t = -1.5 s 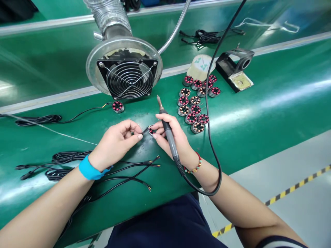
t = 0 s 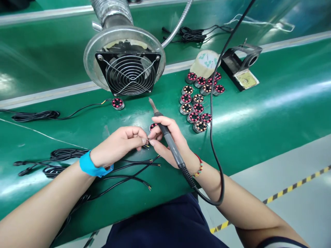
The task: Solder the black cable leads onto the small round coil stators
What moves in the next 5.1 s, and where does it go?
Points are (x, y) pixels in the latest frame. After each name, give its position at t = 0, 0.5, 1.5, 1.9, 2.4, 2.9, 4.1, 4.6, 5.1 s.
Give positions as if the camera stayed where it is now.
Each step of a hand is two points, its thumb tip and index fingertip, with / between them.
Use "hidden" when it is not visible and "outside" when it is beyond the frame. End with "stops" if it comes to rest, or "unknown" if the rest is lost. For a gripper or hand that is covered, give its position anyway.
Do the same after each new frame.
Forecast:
soldering iron: (169, 139) (178, 138) (194, 142) (179, 139) (162, 137) (161, 139) (164, 138) (162, 138) (197, 152)
left hand: (149, 140)/(146, 144) (144, 132)/(142, 135) (143, 130)/(142, 135) (144, 130)/(143, 133) (143, 129)/(142, 134) (141, 130)/(139, 131) (141, 134)/(142, 137) stops
right hand: (152, 140)/(152, 120) (163, 126)/(158, 112) (169, 134)/(165, 131) (160, 132)/(159, 117) (149, 133)/(142, 119) (150, 133)/(142, 121) (150, 134)/(145, 117) (151, 132)/(143, 118) (169, 141)/(165, 139)

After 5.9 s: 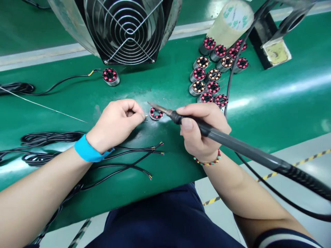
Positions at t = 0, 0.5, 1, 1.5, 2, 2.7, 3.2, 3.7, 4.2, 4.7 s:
soldering iron: (220, 137) (170, 123) (171, 120) (173, 122) (165, 124) (193, 127) (227, 137) (224, 135) (177, 126) (164, 121)
bundled black cable: (44, 139) (40, 140) (36, 141) (36, 142) (38, 141) (42, 140) (47, 138) (47, 138) (43, 139) (38, 141)
left hand: (143, 116)/(143, 119) (142, 116)/(143, 119) (142, 112)/(143, 111) (145, 116)/(144, 119) (141, 117)/(142, 121) (141, 119)/(142, 122) (140, 119)/(142, 122) (140, 118)/(142, 122) (142, 118)/(143, 121) (142, 116)/(137, 124)
right hand: (184, 118)/(176, 114) (155, 115)/(146, 97) (156, 114)/(149, 92) (154, 115)/(147, 92) (154, 119)/(143, 103) (168, 114)/(162, 97) (185, 125)/(173, 127) (187, 122)/(176, 119) (156, 114)/(150, 102) (154, 119)/(145, 98)

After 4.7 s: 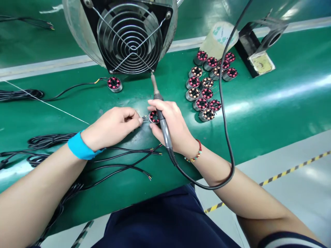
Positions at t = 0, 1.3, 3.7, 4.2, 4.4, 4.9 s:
soldering iron: (163, 124) (188, 117) (188, 108) (188, 128) (187, 134) (184, 129)
pink coil stator: (154, 118) (124, 88) outside stops
pink coil stator: (115, 85) (111, 78) outside stops
bundled black cable: (22, 95) outside outside stops
bundled black cable: (49, 141) (12, 141) outside stops
pair of bundled black cables: hidden hidden (26, 141) (26, 141) (26, 141) (61, 157)
left hand: (143, 119)/(138, 127) (115, 88)/(114, 90) (26, 90)/(41, 102) (162, 124)/(155, 136) (153, 124)/(148, 138) (48, 163)/(61, 154)
right hand: (154, 122)/(146, 103) (173, 111)/(172, 93) (171, 106)/(167, 102) (168, 118)/(167, 101) (166, 123)/(158, 111) (165, 119)/(159, 106)

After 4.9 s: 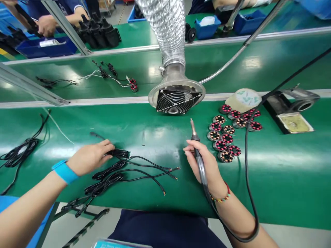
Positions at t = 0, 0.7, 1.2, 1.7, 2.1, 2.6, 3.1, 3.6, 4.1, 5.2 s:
soldering iron: (200, 163) (234, 175) (257, 192) (251, 178) (244, 175) (245, 178) (242, 172) (238, 172) (272, 183) (190, 149)
pair of bundled black cables: (117, 154) (119, 144) (130, 140) (114, 149) (112, 153) (131, 138) (131, 137) (131, 137) (121, 140) (121, 139)
small bundled black cable: hidden hidden hidden hidden (108, 173) (108, 173) (115, 161) (121, 173) stops
copper coil stator: (225, 156) (225, 156) (225, 156) (225, 156) (225, 156) (225, 156) (225, 156) (225, 156) (225, 156) (179, 142)
left hand: (109, 155)/(113, 152) (123, 146)/(126, 137) (142, 136)/(142, 137) (107, 157)/(107, 152) (98, 160)/(98, 159) (119, 141)/(121, 138) (104, 159)/(108, 157) (115, 150)/(116, 139) (114, 142)/(118, 135) (178, 138)/(168, 144)
right hand: (187, 151)/(185, 141) (209, 158)/(209, 144) (228, 171)/(233, 159) (222, 159)/(227, 149) (219, 159)/(222, 149) (219, 161)/(223, 150) (217, 157)/(221, 147) (214, 159)/(217, 148) (244, 164)/(244, 152) (188, 148)/(180, 133)

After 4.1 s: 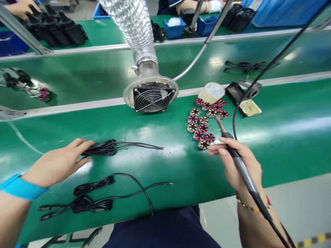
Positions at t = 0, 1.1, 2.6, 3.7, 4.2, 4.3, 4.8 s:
soldering iron: (238, 160) (172, 144) (173, 144) (172, 144) (180, 144) (178, 146) (181, 145)
copper coil stator: (203, 145) (163, 139) (164, 139) (163, 140) (166, 138) stops
left hand: (91, 152)/(95, 143) (159, 135)/(151, 144) (161, 140)/(156, 144) (155, 132)/(154, 137) (157, 142)/(155, 143) (157, 140)/(153, 141) (156, 135)/(154, 145)
right hand: (216, 148)/(215, 138) (171, 143)/(161, 130) (161, 141)/(164, 129) (167, 144)/(161, 130) (170, 141)/(170, 126) (165, 142)/(168, 126) (163, 138)/(172, 125)

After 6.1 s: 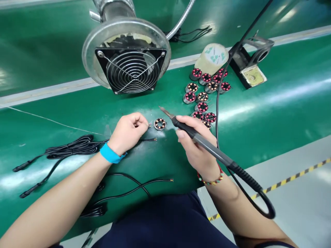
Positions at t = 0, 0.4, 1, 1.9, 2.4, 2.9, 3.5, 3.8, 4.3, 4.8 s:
soldering iron: (202, 141) (202, 145) (200, 145) (172, 130) stops
pair of bundled black cables: (71, 147) (78, 146) (80, 145) (72, 148) (69, 152) (69, 151) stops
right hand: (178, 130)/(176, 118) (176, 135)/(175, 130) (175, 136)/(174, 130) (160, 125)/(155, 109) (156, 126)/(155, 109) (156, 126)/(157, 108) (157, 126)/(159, 108) (157, 126)/(158, 108) (156, 127)/(157, 108) (156, 127)/(156, 109)

